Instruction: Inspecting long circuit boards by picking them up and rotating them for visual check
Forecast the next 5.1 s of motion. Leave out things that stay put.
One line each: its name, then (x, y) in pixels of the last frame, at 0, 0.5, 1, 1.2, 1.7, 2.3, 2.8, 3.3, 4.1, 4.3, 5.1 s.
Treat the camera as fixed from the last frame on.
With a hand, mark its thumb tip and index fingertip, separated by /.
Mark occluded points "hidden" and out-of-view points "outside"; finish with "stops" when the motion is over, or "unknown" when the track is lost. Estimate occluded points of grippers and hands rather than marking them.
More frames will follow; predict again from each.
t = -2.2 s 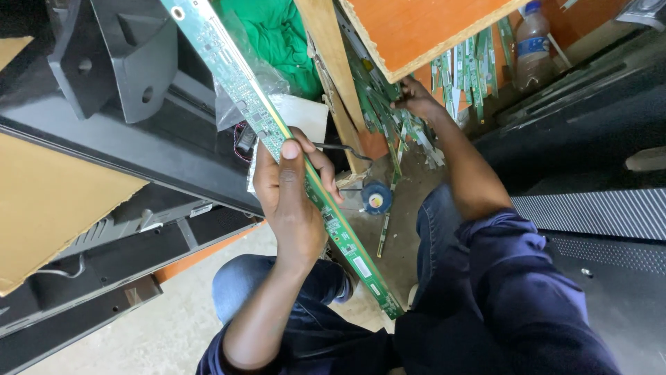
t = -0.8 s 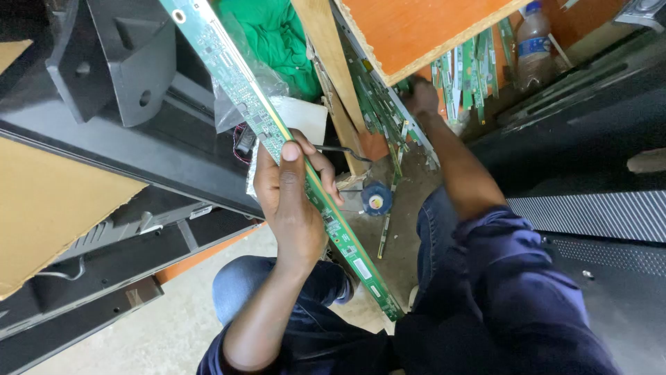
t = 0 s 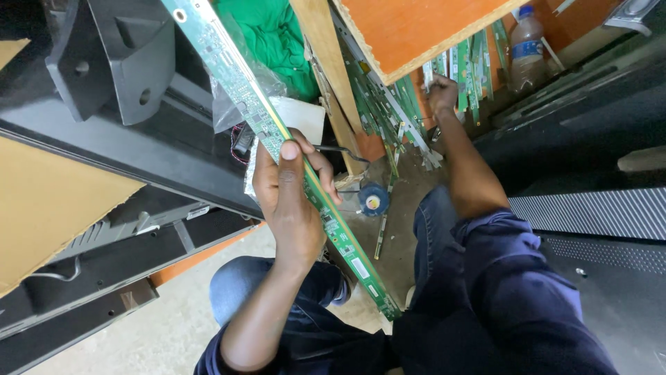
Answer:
long dark green circuit board: (286, 162) (289, 158) (286, 161) (285, 161) (287, 162) (292, 159) (294, 159) (285, 162) (292, 160) (294, 159) (304, 162)
long silver-white strip: (398, 108) (398, 108) (405, 104) (418, 91) hidden hidden hidden hidden hidden hidden hidden
left hand: (290, 145)/(309, 152) (293, 143)/(312, 151) (291, 143)/(311, 152) (290, 144)/(310, 152) (291, 145)/(311, 154) (297, 143)/(316, 152) (298, 143)/(317, 154) (289, 148)/(310, 156) (299, 148)/(317, 158) (300, 147)/(319, 156) (308, 146)/(327, 155)
right hand: (430, 78)/(433, 81) (447, 83)/(467, 69) (397, 106)/(398, 102) (419, 91)/(412, 87) (455, 83)/(451, 85) (440, 79)/(461, 50) (438, 84)/(476, 82) (461, 88)/(462, 89) (380, 94)/(378, 77) (385, 88)/(384, 78) (431, 65)/(427, 64)

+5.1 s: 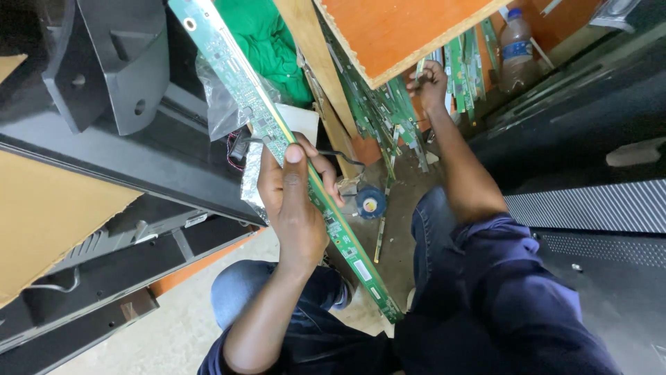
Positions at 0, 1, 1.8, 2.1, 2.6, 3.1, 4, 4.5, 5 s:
right hand: (421, 68)/(417, 67) (390, 94)/(395, 100) (397, 86)/(389, 78) (404, 71)/(397, 68) (407, 72)/(400, 73) (437, 89)/(462, 65) (400, 91)/(393, 83) (392, 95)/(383, 96) (388, 78)/(386, 88)

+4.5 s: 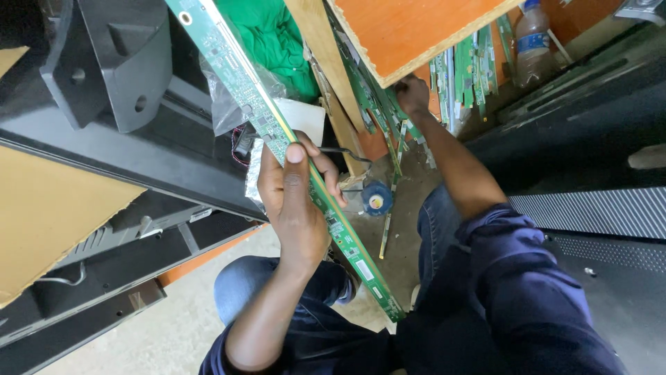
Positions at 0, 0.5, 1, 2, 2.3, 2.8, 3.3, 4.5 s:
right hand: (403, 88)/(394, 89) (400, 70)/(398, 81) (413, 84)/(406, 76) (380, 103)/(391, 99) (401, 97)/(393, 96) (392, 100)/(400, 103) (402, 98)/(395, 89) (414, 92)/(414, 82)

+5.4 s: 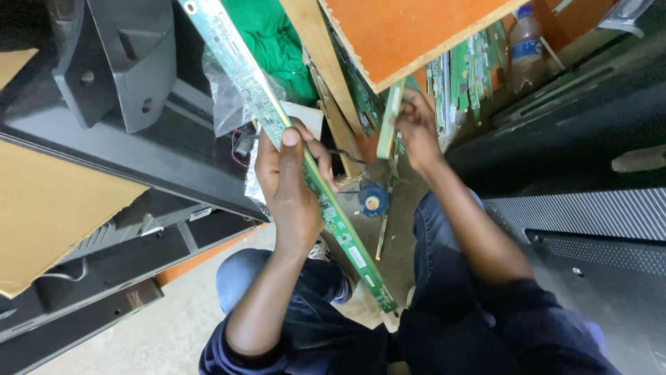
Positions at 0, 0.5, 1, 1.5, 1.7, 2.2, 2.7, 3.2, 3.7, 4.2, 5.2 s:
long dark green circuit board: (295, 154) (308, 155) (312, 164) (312, 176) (316, 182) (309, 189) (312, 186) (305, 179) (301, 189) (306, 186) (284, 192)
long light green circuit board: (393, 104) (383, 149) (382, 162) (366, 152) (359, 161) (349, 178) (349, 169) (344, 160) (336, 179) (330, 179) (307, 184)
left hand: (288, 133)/(310, 139) (298, 125)/(319, 132) (313, 125)/(325, 128) (315, 135)/(324, 120) (318, 141)/(331, 123) (315, 161)/(328, 166) (322, 168)/(333, 164) (314, 162)/(312, 187) (313, 211)/(316, 226) (276, 252)/(281, 257) (244, 149)/(252, 124)
right hand: (392, 122)/(391, 95) (382, 206)/(385, 173) (381, 250)/(372, 215) (379, 296)/(366, 261) (373, 303)/(360, 272) (377, 296)/(361, 268) (377, 286)/(363, 251) (380, 280)/(365, 248) (377, 270)/(367, 262) (359, 263)/(341, 264) (356, 262)/(336, 258)

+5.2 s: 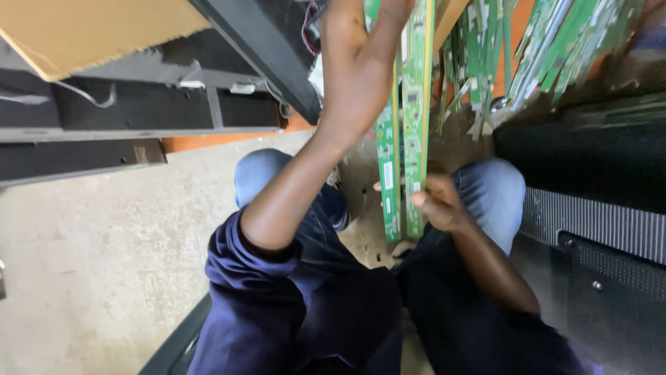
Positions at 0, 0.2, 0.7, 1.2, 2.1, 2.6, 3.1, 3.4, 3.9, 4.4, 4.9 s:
long dark green circuit board: (383, 83) (380, 78) (387, 79) (397, 74) stops
long light green circuit board: (415, 83) (415, 77) (420, 76) (427, 74) (435, 72) (435, 70) (437, 71) (437, 69) (438, 69) (435, 71) (434, 73)
left hand: outside outside outside/(413, 13) (395, 2)/outside (403, 4)/(451, 8) (394, 0)/outside outside/(468, 1) outside (423, 6)/(461, 1) (422, 2)/outside (401, 2)/outside
right hand: (412, 194)/(386, 184) (413, 152)/(388, 150) (409, 161)/(379, 161) (413, 164)/(387, 163) (420, 164)/(392, 159) stops

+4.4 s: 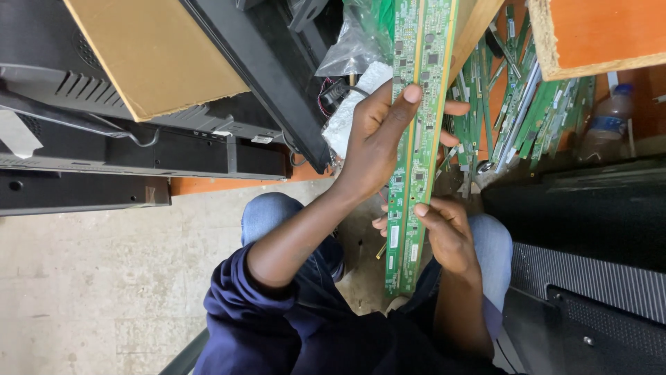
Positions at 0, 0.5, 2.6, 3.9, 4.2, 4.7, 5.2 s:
long dark green circuit board: (401, 133) (400, 135) (395, 148) (394, 126) (405, 117) (415, 114) (429, 116)
long light green circuit board: (426, 135) (425, 137) (420, 150) (421, 125) (432, 114) (443, 106) (449, 99)
left hand: (416, 92)/(441, 87) (401, 90)/(441, 86) (387, 103)/(411, 105) (373, 70)/(433, 67) (435, 94)/(449, 83) (448, 105)/(465, 75) (455, 118)/(466, 92)
right hand: (415, 206)/(393, 202) (415, 208)/(393, 201) (420, 203)/(393, 202) (419, 197)/(395, 197) (426, 190)/(402, 198) (438, 183)/(415, 186) (461, 180)/(452, 189)

